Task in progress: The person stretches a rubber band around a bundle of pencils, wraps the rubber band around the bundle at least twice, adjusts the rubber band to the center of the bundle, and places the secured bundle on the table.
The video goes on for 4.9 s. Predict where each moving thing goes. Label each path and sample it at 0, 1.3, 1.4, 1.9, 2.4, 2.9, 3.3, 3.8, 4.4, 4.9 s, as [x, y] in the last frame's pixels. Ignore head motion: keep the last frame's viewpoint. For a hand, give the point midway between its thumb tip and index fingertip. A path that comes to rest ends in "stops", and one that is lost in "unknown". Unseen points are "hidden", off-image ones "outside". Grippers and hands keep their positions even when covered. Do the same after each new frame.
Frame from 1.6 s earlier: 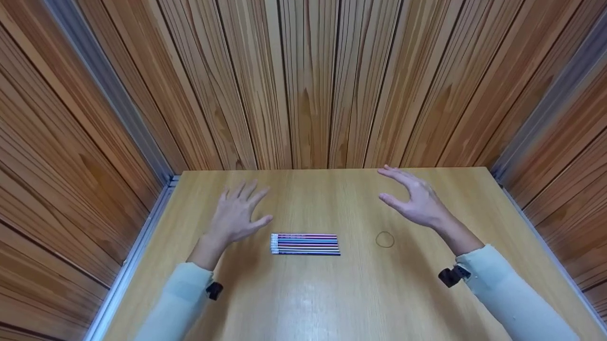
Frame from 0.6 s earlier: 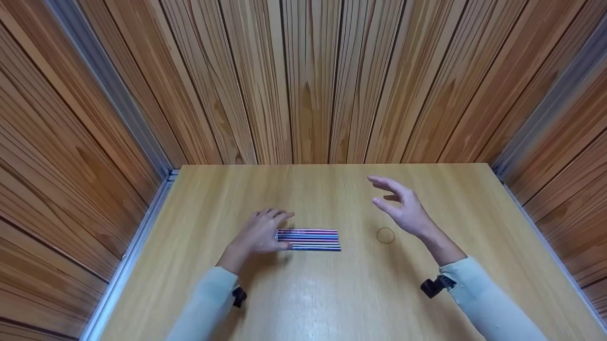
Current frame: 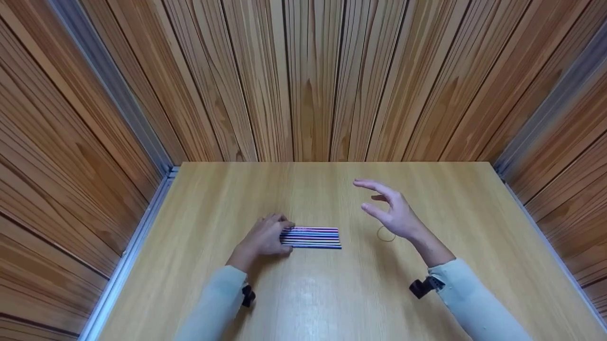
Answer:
bundle of colored pencils: [307, 238] [305, 236] [304, 235] [302, 233] [301, 233] [299, 232] [297, 227] [292, 211] [301, 204] [312, 203]
left hand: [298, 238] [299, 242] [299, 241] [296, 239] [295, 236] [295, 235] [296, 230] [290, 215] [298, 210] [309, 208]
right hand: [362, 195] [365, 190] [366, 186] [362, 181] [356, 191] [354, 196] [359, 194] [362, 198] [368, 194] [359, 199]

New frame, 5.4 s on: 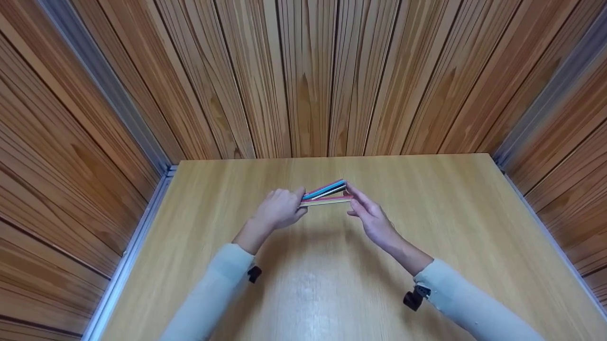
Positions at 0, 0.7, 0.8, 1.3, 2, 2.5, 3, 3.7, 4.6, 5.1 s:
right hand: [353, 192] [356, 192] [357, 191] [355, 192] [351, 200] [353, 200] [349, 200] [367, 194] [387, 224] [389, 235]

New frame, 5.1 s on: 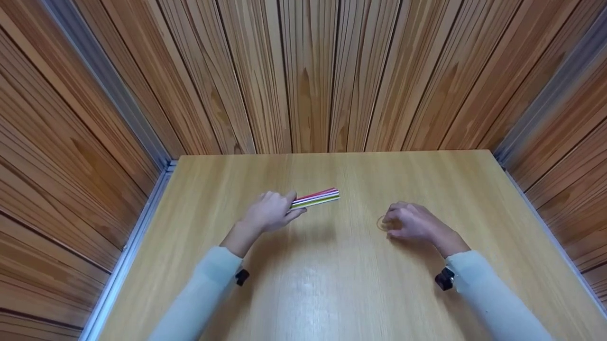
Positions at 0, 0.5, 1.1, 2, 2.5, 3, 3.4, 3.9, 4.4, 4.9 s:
bundle of colored pencils: [302, 202] [300, 203] [300, 204] [299, 206] [298, 204] [295, 204] [293, 201] [297, 191] [309, 194] [322, 198]
rubber band: [385, 223] [385, 223] [385, 222] [385, 205] [383, 203] [393, 186] [395, 195] [387, 197] [377, 197] [367, 198]
left hand: [303, 210] [302, 211] [302, 211] [302, 212] [300, 212] [298, 212] [297, 210] [298, 200] [308, 202] [320, 205]
right hand: [389, 231] [388, 234] [389, 230] [391, 203] [383, 200] [387, 187] [384, 191] [376, 201] [369, 200] [359, 201]

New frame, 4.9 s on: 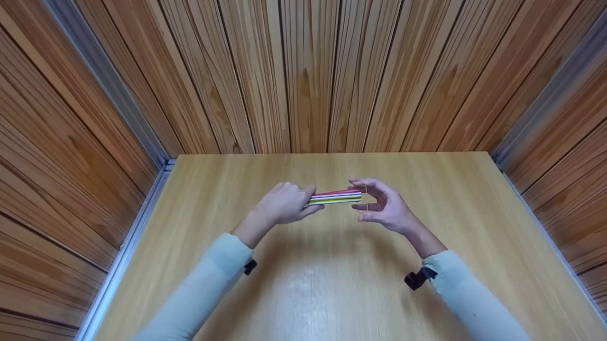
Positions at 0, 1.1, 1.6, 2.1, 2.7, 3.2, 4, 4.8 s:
bundle of colored pencils: [322, 198] [330, 212] [329, 211] [329, 217] [311, 194] [309, 191] [306, 179] [315, 197]
rubber band: [367, 199] [348, 199] [346, 200] [349, 201] [333, 205] [336, 210] [361, 207] [363, 198]
left hand: [320, 205] [330, 216] [332, 216] [334, 221] [313, 199] [312, 199] [312, 186] [319, 203]
right hand: [358, 201] [341, 203] [342, 201] [345, 184] [336, 226] [326, 231] [358, 203] [359, 195]

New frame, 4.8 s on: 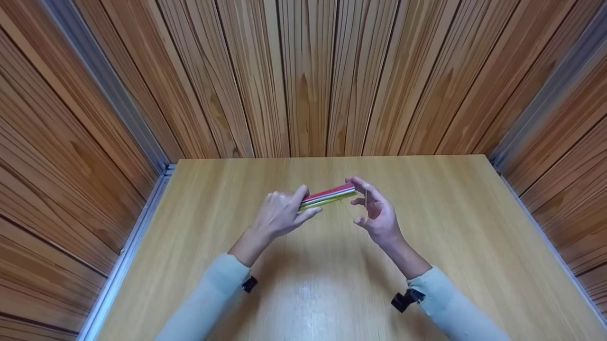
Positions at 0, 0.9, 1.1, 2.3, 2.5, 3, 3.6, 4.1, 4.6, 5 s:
bundle of colored pencils: [314, 200] [327, 218] [326, 221] [314, 190] [313, 187] [309, 181] [315, 192] [320, 202] [319, 205] [321, 209]
rubber band: [361, 201] [347, 209] [345, 212] [337, 197] [348, 196] [367, 197] [365, 194] [355, 199] [349, 202] [343, 207]
left hand: [318, 206] [326, 223] [327, 227] [318, 197] [319, 194] [314, 188] [314, 198] [318, 207] [318, 209] [320, 213]
right hand: [357, 198] [342, 209] [342, 210] [341, 215] [350, 211] [368, 190] [367, 189] [354, 195] [348, 203] [348, 208]

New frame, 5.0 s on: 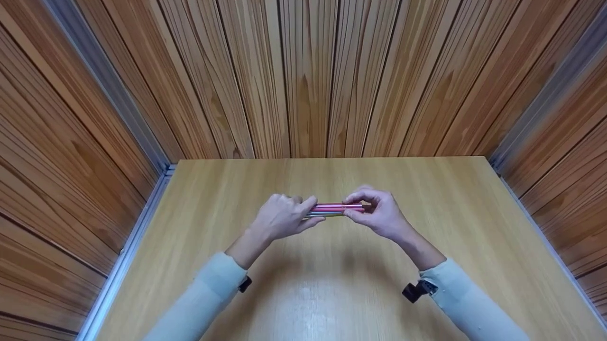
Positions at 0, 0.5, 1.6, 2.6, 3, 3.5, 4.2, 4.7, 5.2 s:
bundle of colored pencils: [322, 210] [319, 208] [333, 203] [328, 204] [335, 208] [330, 204] [331, 204] [334, 204] [335, 207]
rubber band: [343, 208] [338, 207] [355, 202] [352, 204] [355, 207] [352, 204] [348, 204] stops
right hand: [349, 210] [353, 206] [363, 203] [359, 207] [353, 209] [359, 206] [356, 206] [354, 206] [352, 209]

